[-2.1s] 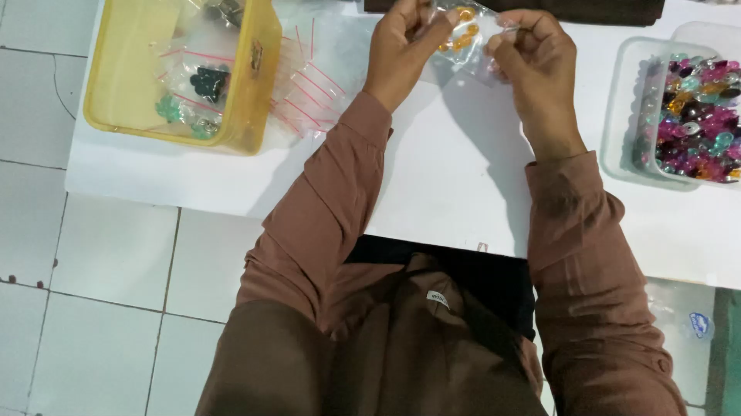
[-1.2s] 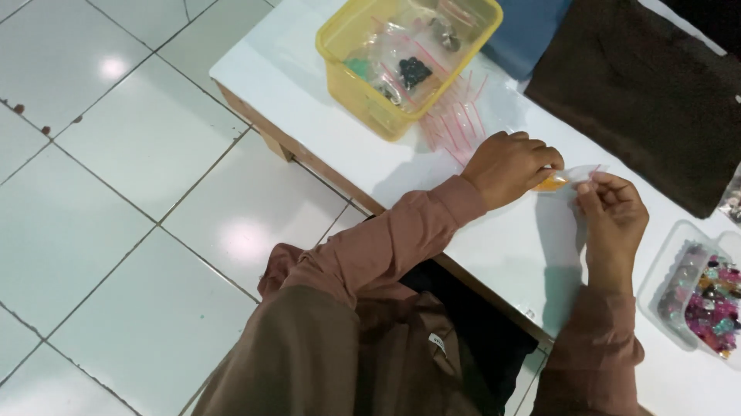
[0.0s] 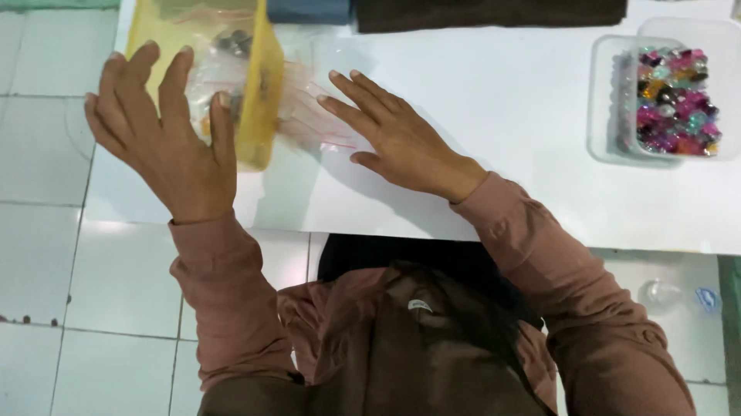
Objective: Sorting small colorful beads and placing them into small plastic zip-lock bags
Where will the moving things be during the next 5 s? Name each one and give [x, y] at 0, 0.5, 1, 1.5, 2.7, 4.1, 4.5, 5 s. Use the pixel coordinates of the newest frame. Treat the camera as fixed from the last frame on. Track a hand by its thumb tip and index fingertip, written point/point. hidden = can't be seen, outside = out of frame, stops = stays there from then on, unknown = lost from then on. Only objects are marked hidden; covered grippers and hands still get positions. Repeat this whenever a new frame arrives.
bunch of pink beads: hidden hidden hidden [735, 79] [495, 81] stops
left hand: [213, 93]/[193, 57] [647, 127]/[690, 112] [669, 104]/[684, 112] [727, 78]/outside [484, 98]/[500, 55] [490, 74]/[501, 45] [489, 74]/[500, 46] [495, 75]/[506, 48]
right hand: [356, 156]/[323, 98] outside/[730, 76] [710, 90]/[694, 83] [739, 82]/outside [513, 87]/[506, 61] [509, 93]/[498, 91] [526, 89]/[516, 67] [526, 96]/[515, 90]

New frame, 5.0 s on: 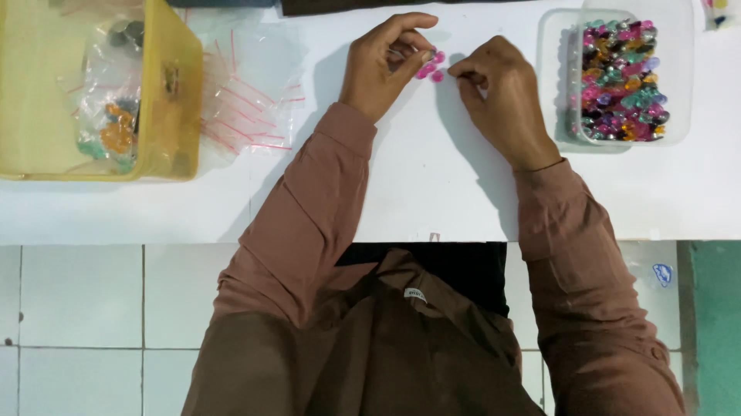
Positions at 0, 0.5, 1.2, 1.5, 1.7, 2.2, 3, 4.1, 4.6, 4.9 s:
left hand: [427, 55]/[434, 24] [558, 65]/[579, 32] [576, 55]/[584, 75] [580, 71]/[606, 53] [589, 77]/[590, 94] [584, 77]/[588, 86] [569, 75]/[586, 92] [434, 82]/[437, 30] [428, 82]/[433, 26] [423, 79]/[427, 26]
right hand: [464, 77]/[451, 71] [567, 107]/[560, 100] [624, 109]/[611, 87] [606, 102]/[602, 82] [628, 107]/[623, 100] [646, 81]/[645, 67] [643, 98]/[630, 79] [446, 57]/[435, 35] [455, 51]/[446, 43] [442, 58]/[436, 49]

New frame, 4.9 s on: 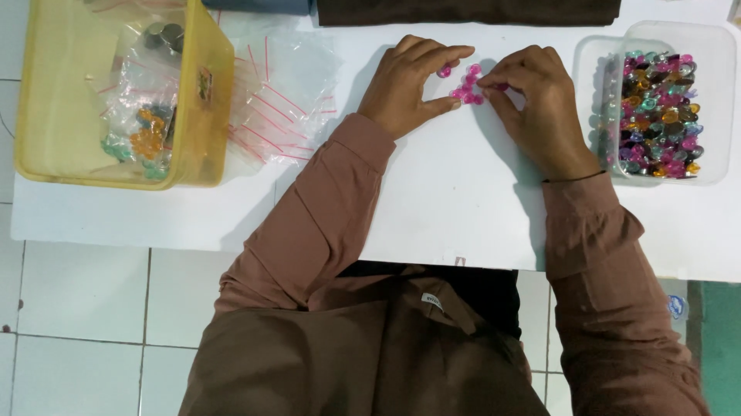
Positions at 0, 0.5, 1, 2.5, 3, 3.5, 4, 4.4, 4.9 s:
clear zip-lock bag for pink beads: hidden hidden hidden hidden hidden hidden [273, 97] [276, 49] [421, 65]
left hand: [460, 104]/[471, 54] [459, 104]/[470, 55] [458, 100]/[471, 54] [464, 108]/[476, 67] [458, 126]/[467, 81] [381, 173]/[369, 130] [306, 148]/[269, 121] [301, 148]/[269, 121] [419, 73]/[418, 59]
right hand: [484, 86]/[479, 78] [489, 83]/[486, 66] [483, 82]/[476, 73] [485, 91]/[481, 77] [483, 113]/[485, 81] [435, 141]/[433, 119] [281, 123]/[274, 102] [305, 68]/[299, 66] [442, 67]/[433, 78]

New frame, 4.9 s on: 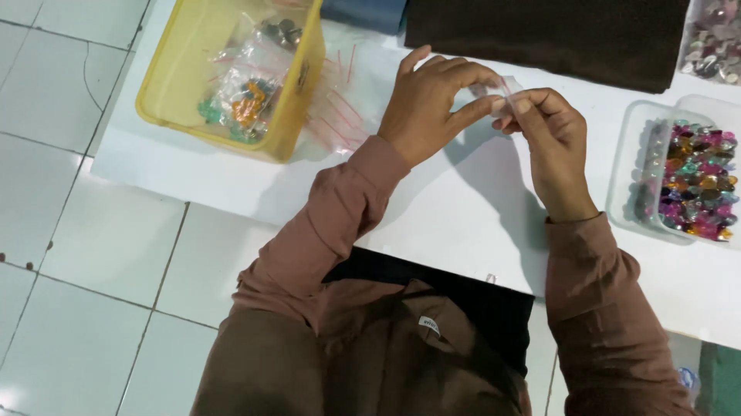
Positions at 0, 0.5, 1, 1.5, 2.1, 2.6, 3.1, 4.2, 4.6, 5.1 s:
bunch of pink beads: [526, 120] [526, 120] [526, 120] [526, 120] [526, 120] [518, 125] hidden [507, 100] [484, 93] [490, 91]
clear zip-lock bag for pink beads: [500, 95] [525, 99] [497, 113] [500, 114] [498, 72] [501, 92] [496, 94] [501, 100] [488, 87] [493, 88]
left hand: [499, 101]/[498, 90] [518, 104]/[509, 99] [485, 129]/[502, 101] [507, 112]/[530, 78] [512, 89]/[511, 51] [516, 107]/[520, 72] [514, 108]/[519, 73] [520, 117]/[523, 80] [508, 99]/[509, 62] [512, 104]/[513, 65]
right hand: [520, 100]/[507, 108] [536, 103]/[549, 93] [492, 131]/[509, 113] [499, 118]/[503, 106] [550, 104]/[566, 74] [523, 123]/[518, 115] [531, 118]/[518, 110] [524, 90]/[510, 78] [527, 115]/[513, 83] [535, 141]/[526, 134]

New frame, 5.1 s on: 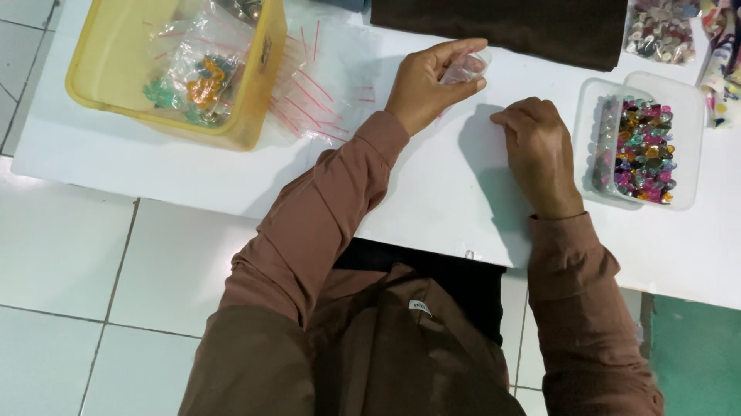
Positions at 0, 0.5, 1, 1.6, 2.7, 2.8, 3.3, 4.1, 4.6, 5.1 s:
bunch of pink beads: [461, 72] [473, 73] [462, 100] [495, 80] [487, 103] [486, 103] [487, 104] [501, 52] [502, 49] [498, 71]
clear zip-lock bag for pink beads: [465, 67] [468, 74] [465, 76] [488, 49] [486, 91] [486, 91] [487, 92] [491, 64] [487, 71] [481, 87]
left hand: [485, 83]/[484, 44] [488, 89]/[483, 50] [462, 55]/[500, 34] [490, 87]/[493, 63] [491, 69]/[492, 63] [491, 74]/[491, 70] [494, 73]/[492, 74] [460, 31]/[494, 78] [479, 78]/[488, 58] [486, 68]/[487, 66]
right hand: [506, 121]/[497, 114] [496, 58]/[478, 54] [476, 91]/[470, 82] [504, 77]/[503, 64] [508, 72]/[505, 69] [507, 72]/[505, 70] [507, 71]/[505, 76] [502, 75]/[506, 77] [539, 62]/[541, 41] [497, 77]/[502, 75]

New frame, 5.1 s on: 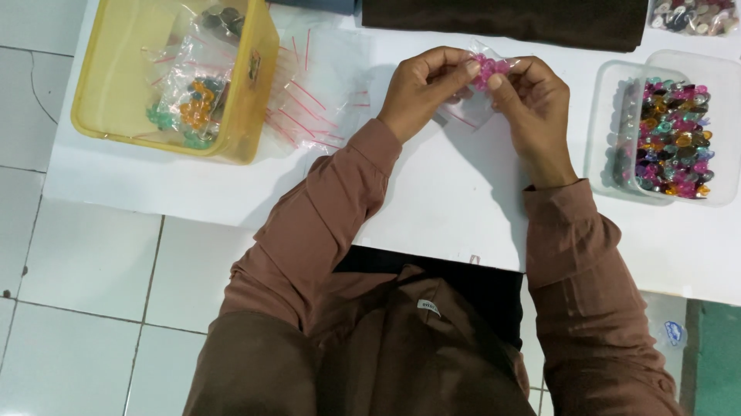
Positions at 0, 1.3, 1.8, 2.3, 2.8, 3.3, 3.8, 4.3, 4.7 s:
bunch of pink beads: [487, 72] [487, 77] [483, 89] [467, 121] [461, 112] [461, 120] [326, 149] [136, 77] [201, 55]
clear zip-lock bag for pink beads: [475, 88] [489, 65] [483, 80] [473, 105] [467, 97] [468, 110] [323, 145] [133, 79] [201, 55]
left hand: [477, 68]/[480, 65] [480, 87]/[485, 59] [482, 73]/[486, 59] [480, 73]/[480, 74] [478, 69]/[480, 70] [466, 90]/[470, 91] [306, 143]/[311, 135] [172, 119]/[186, 105] [313, 115]/[307, 76]
right hand: [491, 76]/[498, 72] [501, 69]/[501, 68] [491, 75]/[493, 76] [497, 69]/[496, 77] [491, 71]/[494, 77] [467, 113]/[466, 105] [349, 124]/[353, 125] [251, 110]/[196, 74] [436, 149]/[423, 116]

